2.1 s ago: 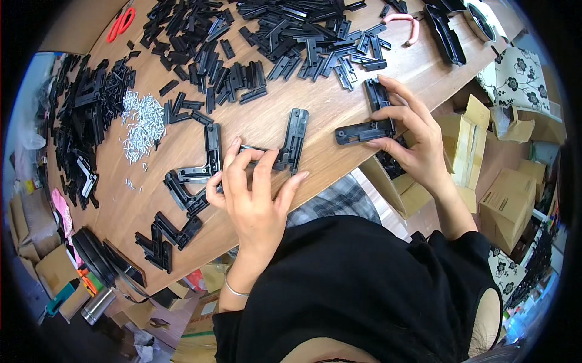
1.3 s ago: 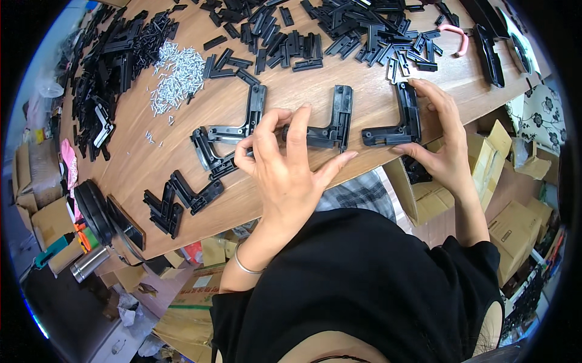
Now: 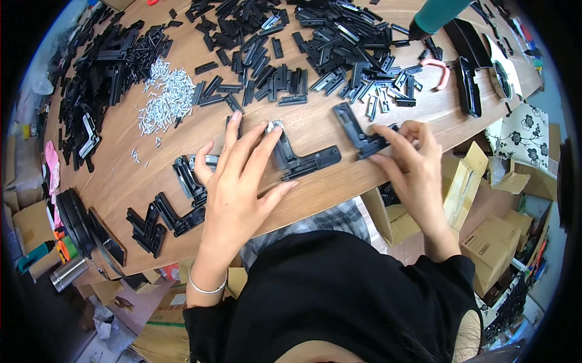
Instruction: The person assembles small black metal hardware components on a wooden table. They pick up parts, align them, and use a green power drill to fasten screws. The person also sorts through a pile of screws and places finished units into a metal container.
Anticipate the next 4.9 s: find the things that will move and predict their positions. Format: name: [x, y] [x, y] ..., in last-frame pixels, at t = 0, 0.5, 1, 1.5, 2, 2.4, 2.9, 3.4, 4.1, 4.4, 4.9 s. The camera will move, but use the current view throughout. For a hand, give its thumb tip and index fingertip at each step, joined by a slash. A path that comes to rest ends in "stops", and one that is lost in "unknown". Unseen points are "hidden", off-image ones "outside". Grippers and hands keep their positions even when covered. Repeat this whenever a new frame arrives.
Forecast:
small black insert strip: hidden hidden hidden hidden hidden hidden hidden hidden [279, 129] [311, 160] hidden
left hand: [285, 187]/[275, 133] [441, 338]/[484, 310] [473, 347]/[490, 335] outside/[402, 330] [331, 361]/[379, 336] outside outside [252, 280]/[237, 289] [297, 191]/[255, 150] [307, 177]/[282, 142] [291, 183]/[258, 149]
right hand: [378, 160]/[381, 130] [375, 39]/[367, 27] [321, 14]/[317, 3] [315, 21]/[305, 8] [288, 14]/[270, 13] [284, 24]/[268, 16] [270, 31]/[254, 30] [248, 39]/[230, 39] [301, 132]/[284, 122] [332, 171]/[319, 163] [285, 80]/[272, 74]

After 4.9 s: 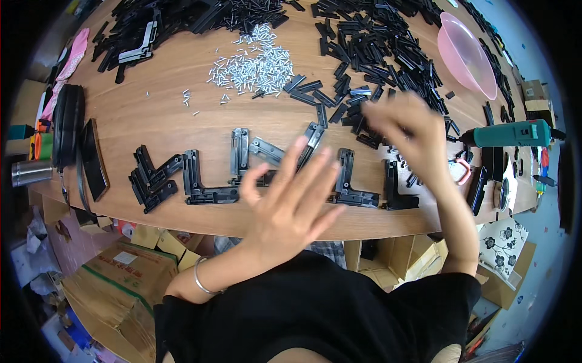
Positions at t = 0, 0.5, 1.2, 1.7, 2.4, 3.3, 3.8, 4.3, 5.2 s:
black L-shaped corner bracket: [301, 153] [312, 175] [313, 175] [316, 174] [317, 174] [317, 174] [323, 172] [327, 172] [317, 177]
left hand: [333, 206]/[331, 165] [305, 185]/[306, 162] [308, 183]/[303, 152] [308, 182]/[298, 147] [308, 182]/[300, 157] [308, 181]/[299, 158] [300, 181]/[295, 158] [302, 180]/[297, 154] [303, 185]/[291, 149]
right hand: [376, 124]/[369, 112] [344, 54]/[338, 42] [327, 30]/[323, 17] [308, 5]/outside outside [301, 28]/[300, 21] [327, 70]/[315, 47] [371, 19]/[373, 17] [344, 172]/[344, 163]

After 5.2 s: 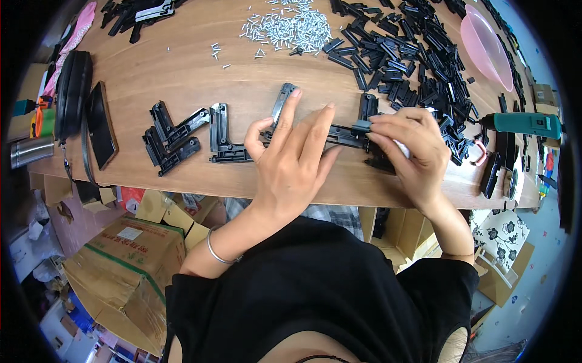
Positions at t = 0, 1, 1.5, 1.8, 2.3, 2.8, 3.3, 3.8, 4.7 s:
black L-shaped corner bracket: [423, 169] [423, 169] [423, 169] [433, 167] [441, 173] [436, 170] stops
black L-shaped corner bracket: [378, 161] [378, 161] [378, 161] [400, 152] [402, 156] [404, 159] stops
black L-shaped corner bracket: [359, 135] [368, 125] [370, 127] [350, 127] [351, 139] stops
black L-shaped corner bracket: [279, 113] [279, 113] [279, 113] [279, 113] [279, 113] [279, 113] [286, 134] [294, 141] [295, 145]
small black insert strip: [362, 126] [411, 125] [359, 182] [379, 178] [363, 138] [355, 141] hidden hidden hidden
left hand: [335, 149]/[327, 109] [344, 132]/[354, 119] [362, 141]/[365, 117] [336, 139]/[345, 118] [346, 150]/[346, 103] [342, 154]/[350, 107] [289, 169]/[280, 123] [307, 160]/[297, 135] [306, 157]/[292, 124]
right hand: [378, 137]/[380, 126] [420, 136]/[424, 128] [375, 192]/[377, 182] [390, 187]/[393, 178] [377, 147]/[377, 138] [365, 162]/[360, 146] [398, 76]/[397, 70] [399, 81]/[403, 75] [321, 164]/[314, 151]

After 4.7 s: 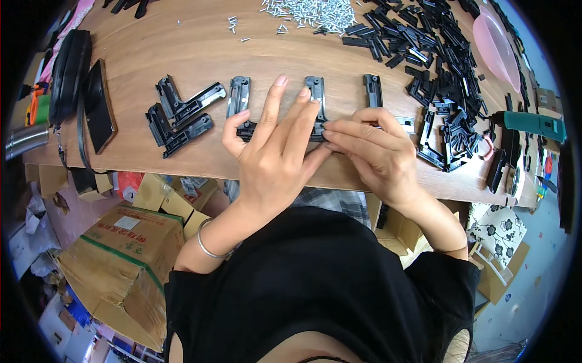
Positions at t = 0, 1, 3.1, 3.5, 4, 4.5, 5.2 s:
black L-shaped corner bracket: [375, 104] [375, 104] [375, 104] [375, 104] [317, 115] stops
black L-shaped corner bracket: [316, 125] [252, 121] stops
black L-shaped corner bracket: [238, 113] [248, 136] [258, 140] [251, 161] [318, 212] [379, 161] [393, 154]
left hand: [324, 140]/[314, 104] [268, 148]/[255, 100] [274, 154]/[257, 129] [273, 171]/[256, 150] [329, 227]/[325, 199] [379, 177]/[388, 155] [300, 172]/[294, 157]
right hand: [341, 147]/[336, 134] [305, 153]/[292, 137] [393, 67]/[394, 55] [412, 106]/[413, 89] [352, 138]/[345, 113] [424, 139]/[425, 127] [456, 134]/[459, 123]

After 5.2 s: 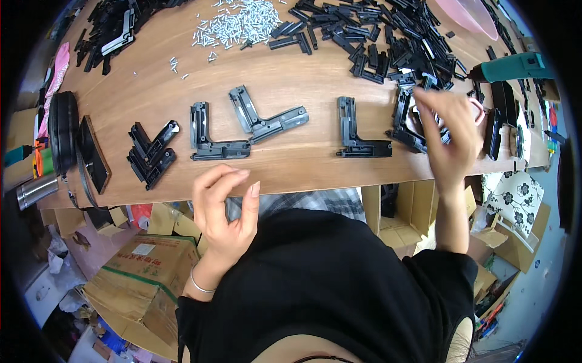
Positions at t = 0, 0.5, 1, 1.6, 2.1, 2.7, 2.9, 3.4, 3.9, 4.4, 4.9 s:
black L-shaped corner bracket: [352, 143] [350, 144] [360, 155] [399, 166] [405, 169] [429, 168] [425, 176] [351, 190] [363, 162] [343, 172] [350, 138]
left hand: [256, 182]/[241, 171] outside/[307, 346] [313, 323]/[302, 318] [376, 195]/[378, 148] [379, 192]/[391, 152] [400, 213]/[409, 156] [396, 223]/[408, 157] [352, 211]/[361, 177] [356, 185]/[352, 147] [341, 187]/[332, 145] [347, 157]/[347, 116]
right hand: [422, 104]/[419, 90] [384, 156]/[395, 138] [377, 173]/[390, 138] [405, 183]/[424, 144] [423, 179]/[447, 142] [448, 182]/[456, 149] [448, 182]/[454, 153] [381, 197]/[371, 186] [385, 178]/[381, 161] [373, 191]/[365, 174] [384, 162]/[375, 138]

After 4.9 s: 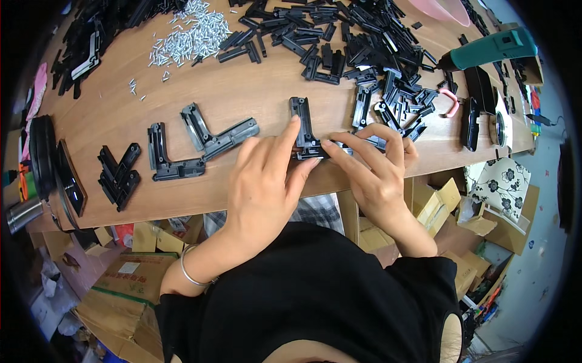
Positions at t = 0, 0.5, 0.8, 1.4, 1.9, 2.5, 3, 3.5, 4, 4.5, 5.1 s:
left hand: [306, 166]/[300, 124] [319, 160]/[299, 89] [316, 162]/[291, 94] [318, 163]/[286, 98] [315, 162]/[289, 99] [315, 162]/[289, 98] [316, 161]/[288, 99] [314, 162]/[288, 99] [318, 159]/[289, 98] [311, 161]/[288, 98] [180, 46]/[168, 34]
right hand: [346, 166]/[333, 143] [376, 67]/[372, 56] [379, 74]/[376, 61] [354, 8]/[347, 0] [349, 9]/outside [345, 9]/[338, 2] [342, 14]/outside [331, 26]/[321, 17] [351, 37]/[344, 21] [342, 159]/[333, 144] [454, 45]/[472, 43]

